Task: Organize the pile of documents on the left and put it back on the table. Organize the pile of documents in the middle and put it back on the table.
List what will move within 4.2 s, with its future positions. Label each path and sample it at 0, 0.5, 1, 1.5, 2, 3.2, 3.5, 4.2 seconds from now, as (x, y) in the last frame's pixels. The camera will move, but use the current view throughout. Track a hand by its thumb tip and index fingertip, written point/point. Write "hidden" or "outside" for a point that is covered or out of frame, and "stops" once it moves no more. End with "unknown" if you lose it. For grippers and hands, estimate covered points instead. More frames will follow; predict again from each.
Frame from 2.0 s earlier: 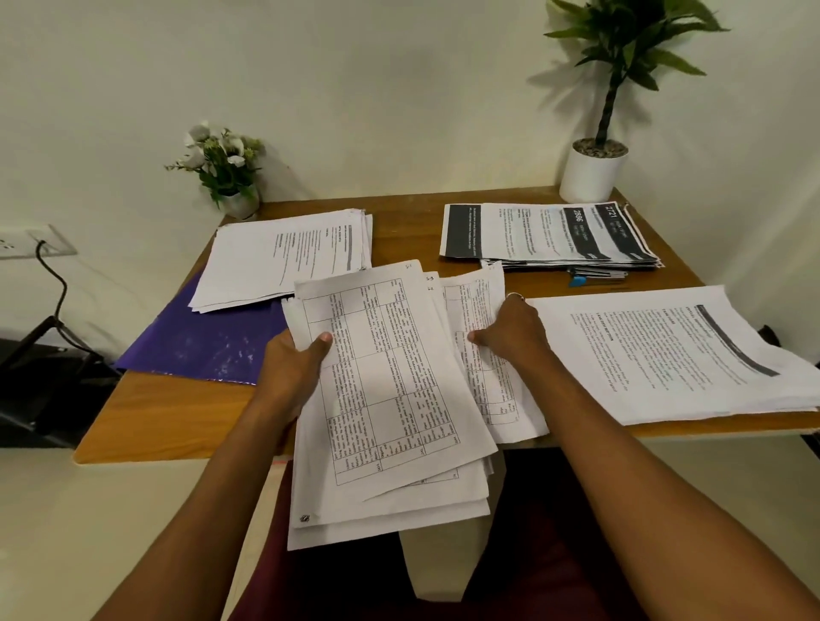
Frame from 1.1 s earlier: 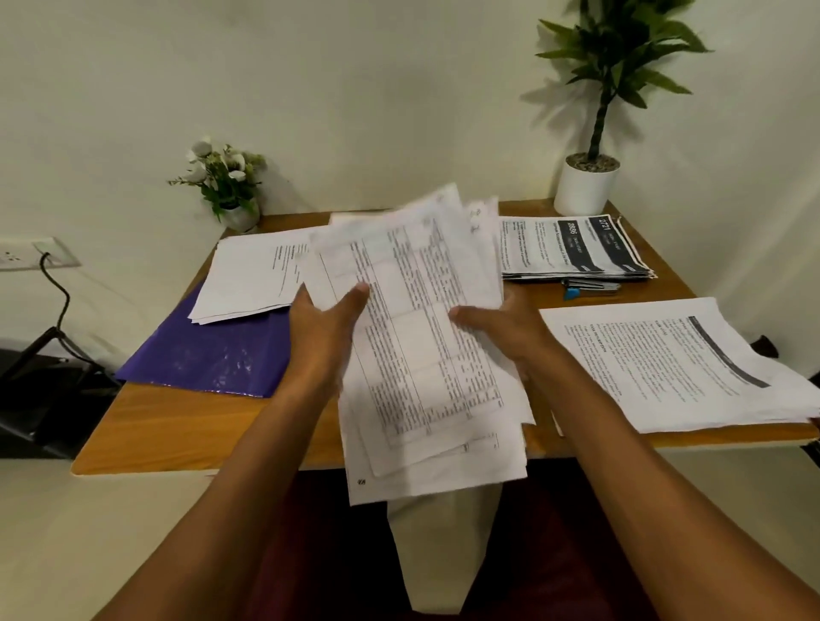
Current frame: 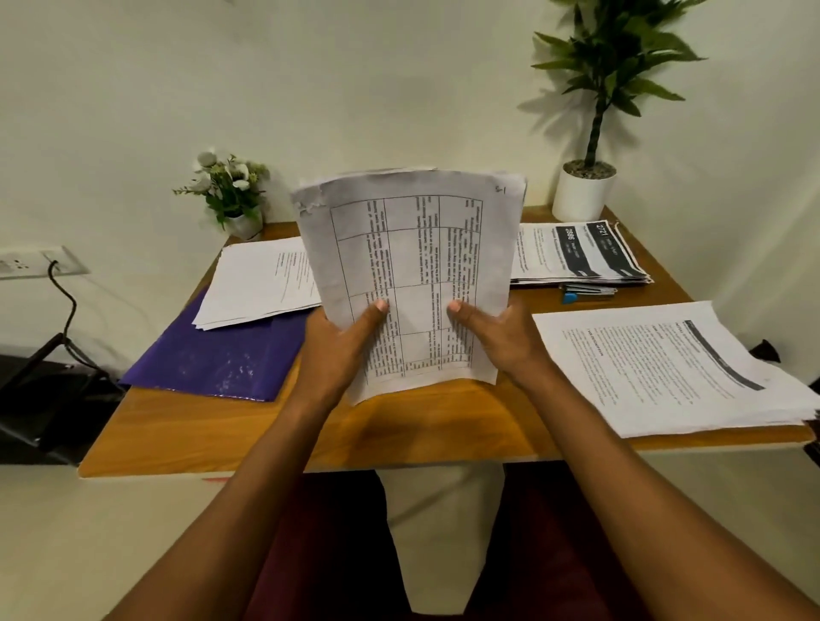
stack of papers printed with tables: (413, 282) (399, 275) (370, 382) (284, 373) (244, 402) (228, 399) stops
stack of papers with grey headers: (263, 279) (263, 279) (263, 279) (263, 279) (263, 279) (296, 223) (322, 170) (490, 238)
left hand: (382, 301)/(375, 283) (362, 322)/(354, 307) (320, 363)/(318, 332) (278, 312)/(291, 308) (262, 344)/(277, 332) (308, 234)/(308, 221) (326, 196)/(340, 183) (414, 226)/(394, 220)
right hand: (453, 300)/(462, 288) (449, 302)/(451, 286) (433, 335)/(425, 314) (339, 370)/(333, 354) (322, 386)/(348, 347) (372, 322)/(372, 308) (340, 302)/(398, 237) (538, 242)/(546, 201)

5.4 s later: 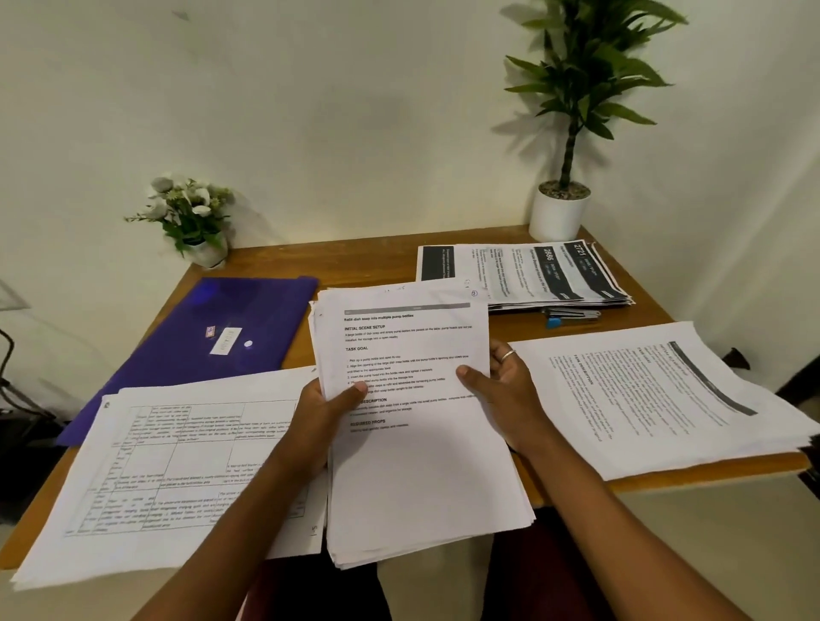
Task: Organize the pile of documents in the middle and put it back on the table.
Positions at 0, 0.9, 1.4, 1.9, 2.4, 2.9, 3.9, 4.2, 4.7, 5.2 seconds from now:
stack of papers with grey headers: (416, 416) (444, 469) (445, 441) (445, 446) (427, 426) (427, 443) (426, 440) stops
printed sheet with grey header: (420, 412) (507, 408) (597, 419) (595, 418) (657, 440) (657, 440) (657, 440) hidden hidden hidden
printed sheet with grey header: hidden hidden (463, 449) (464, 452) (453, 437) (453, 444) (617, 357) (605, 413) (618, 422) (682, 435)
left hand: (364, 386)/(365, 367) (383, 377)/(375, 370) (382, 386)/(369, 378) (382, 391)/(368, 383) (362, 374)/(355, 362) (365, 376)/(354, 374) (366, 385)/(359, 377) stops
right hand: (454, 365)/(465, 344) (522, 321)/(528, 327) (616, 353)/(625, 343) (604, 365)/(593, 360) (497, 336)/(504, 329) (480, 362)/(494, 360) (581, 340)/(575, 355) (620, 338)/(621, 338) (534, 368)/(540, 347) (463, 373)/(483, 345)

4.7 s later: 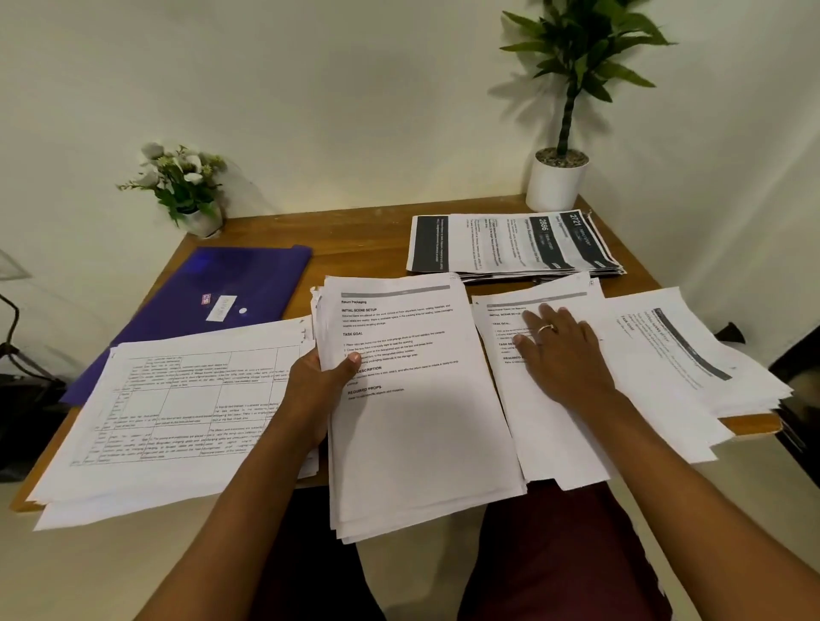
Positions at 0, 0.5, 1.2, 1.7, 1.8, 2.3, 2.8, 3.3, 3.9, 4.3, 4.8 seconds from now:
stack of papers with grey headers: (413, 401) (415, 398) (373, 423) (402, 405) (398, 406) (370, 392) (377, 399) (380, 403) (378, 404) (364, 413) (372, 403)
printed sheet with grey header: (589, 382) (638, 388) (638, 388) (638, 388) (638, 388) (638, 388) hidden hidden hidden hidden hidden
printed sheet with grey header: (415, 397) (414, 399) (491, 364) (439, 433) (434, 429) (502, 349) (562, 381) (578, 378) (629, 393) (629, 393) hidden
printed sheet with grey header: hidden hidden hidden hidden hidden (374, 387) (381, 396) (387, 397) (383, 393) (486, 329) (557, 369)
left hand: (359, 352)/(354, 343) (359, 351)/(352, 342) (347, 347)/(355, 338) (349, 347)/(351, 341) (348, 355)/(348, 343) (318, 344)/(322, 335) (318, 361)/(315, 352) (318, 361)/(317, 353) (315, 361)/(315, 353) (310, 356)/(309, 353) (308, 357)/(306, 351)
right hand: (520, 335)/(528, 316) (449, 338)/(470, 312) (529, 302)/(527, 296) (487, 338)/(485, 336) (481, 340)/(480, 339) (543, 305)/(540, 301) (593, 332)/(603, 315) (509, 339)/(516, 318) (426, 357)/(438, 329) (523, 301)/(514, 288) (569, 330)/(589, 278)

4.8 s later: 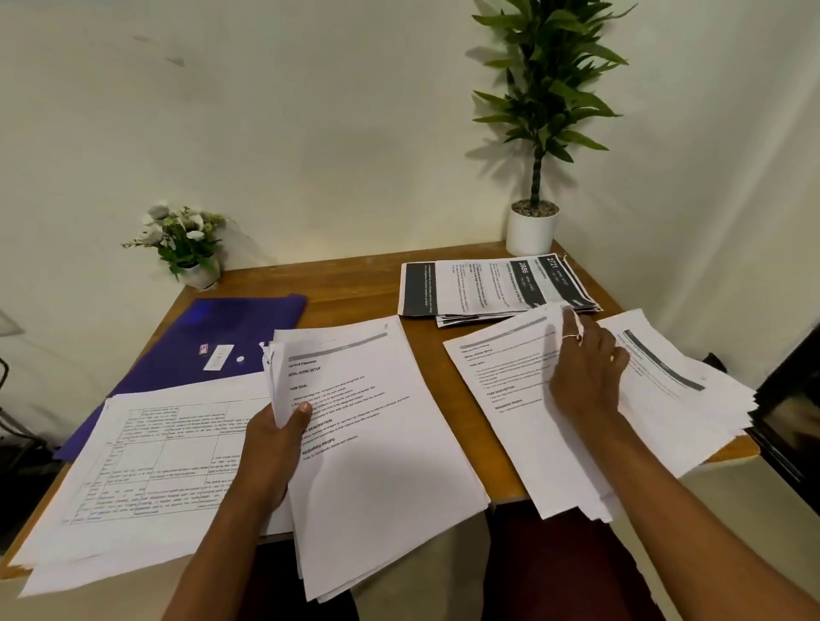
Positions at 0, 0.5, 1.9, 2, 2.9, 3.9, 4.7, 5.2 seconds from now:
stack of papers with grey headers: (369, 446) (374, 444) (341, 483) (353, 491) (367, 447) (373, 448) (362, 443) (362, 445)
printed sheet with grey header: (545, 403) (553, 406) (585, 407) (585, 407) hidden hidden hidden hidden
printed sheet with grey header: (374, 442) (373, 443) (395, 409) (419, 365) (530, 408) (554, 410) stops
printed sheet with grey header: hidden hidden hidden (353, 487) (371, 443) (381, 434) (520, 409) (504, 407)
right hand: (554, 366)/(568, 316) (487, 376)/(500, 352) (452, 340)/(453, 338) (479, 323)/(478, 321) (537, 354)/(534, 321) (418, 359)/(419, 370) (532, 331)/(527, 334) (508, 348)/(508, 343)

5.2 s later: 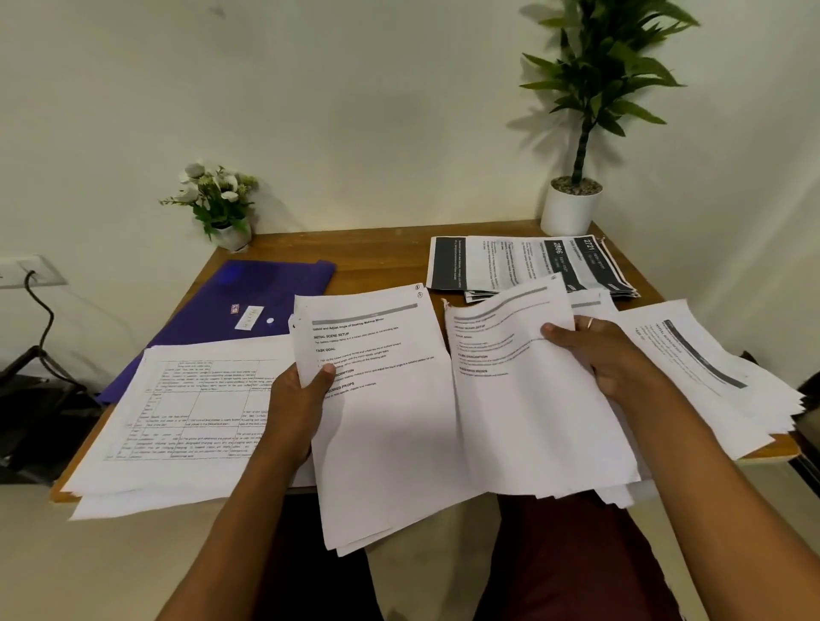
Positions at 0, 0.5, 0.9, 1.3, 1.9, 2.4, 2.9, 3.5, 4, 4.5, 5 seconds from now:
stack of papers with grey headers: (387, 412) (364, 424) (397, 446) (406, 434) (395, 403) (396, 404) (403, 386) (371, 375) (400, 397) (359, 408) (366, 413)
printed sheet with grey header: (532, 387) (465, 355) (394, 404) (408, 395) (552, 388) (540, 397) (541, 397) (527, 358) (472, 387) (437, 424) (442, 423)
left hand: (330, 364)/(330, 358) (345, 376)/(311, 333) (333, 365)/(343, 391) (323, 376)/(336, 370) (331, 370)/(341, 370) (332, 367)/(343, 370) (368, 315)/(359, 312) (332, 327)/(333, 323) (344, 340)/(342, 341) (311, 357)/(310, 355) (317, 361)/(316, 359)
right hand: (541, 328)/(540, 322) (493, 275)/(464, 277) (420, 354)/(436, 346) (440, 332)/(450, 340) (581, 307)/(585, 309) (570, 346)/(584, 329) (572, 350)/(584, 334) (572, 307)/(564, 308) (453, 338)/(445, 338) (440, 371)/(468, 344) (441, 351)/(465, 319)

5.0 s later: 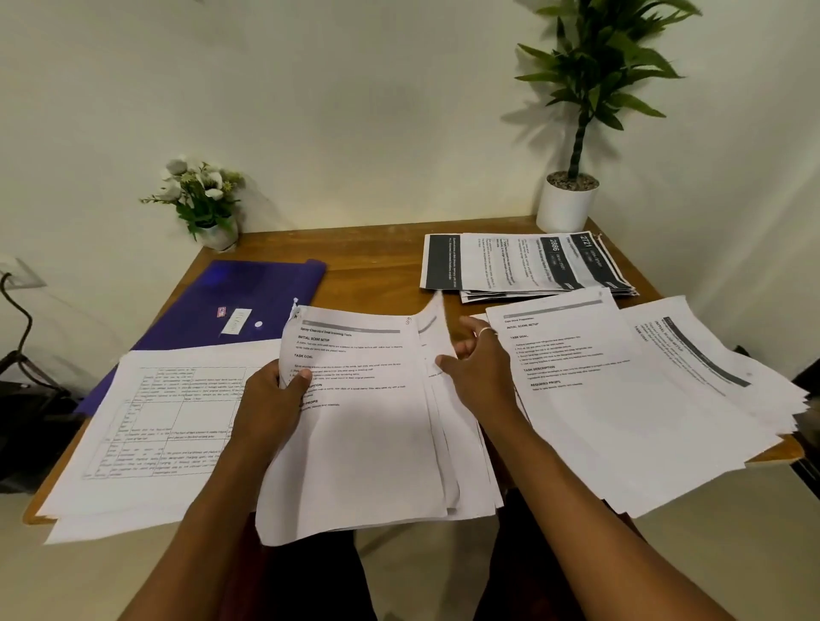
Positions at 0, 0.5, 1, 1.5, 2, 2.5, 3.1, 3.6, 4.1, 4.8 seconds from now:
printed sheet with grey header: (459, 410) (460, 400) (487, 348) (538, 385) (554, 372) (554, 372) (554, 372) (554, 372) (554, 372) hidden
printed sheet with grey header: hidden hidden (465, 420) (465, 420) (465, 420) (463, 421) (463, 418) (462, 418) (464, 411) (522, 359)
right hand: (436, 354)/(460, 321) (459, 338)/(468, 337) (535, 289)/(534, 285) (581, 341)/(594, 315) (430, 365)/(453, 332) (427, 351)/(447, 307) (426, 354)/(441, 345) (428, 361)/(445, 328) (430, 349)/(449, 334) (544, 300)/(546, 296)

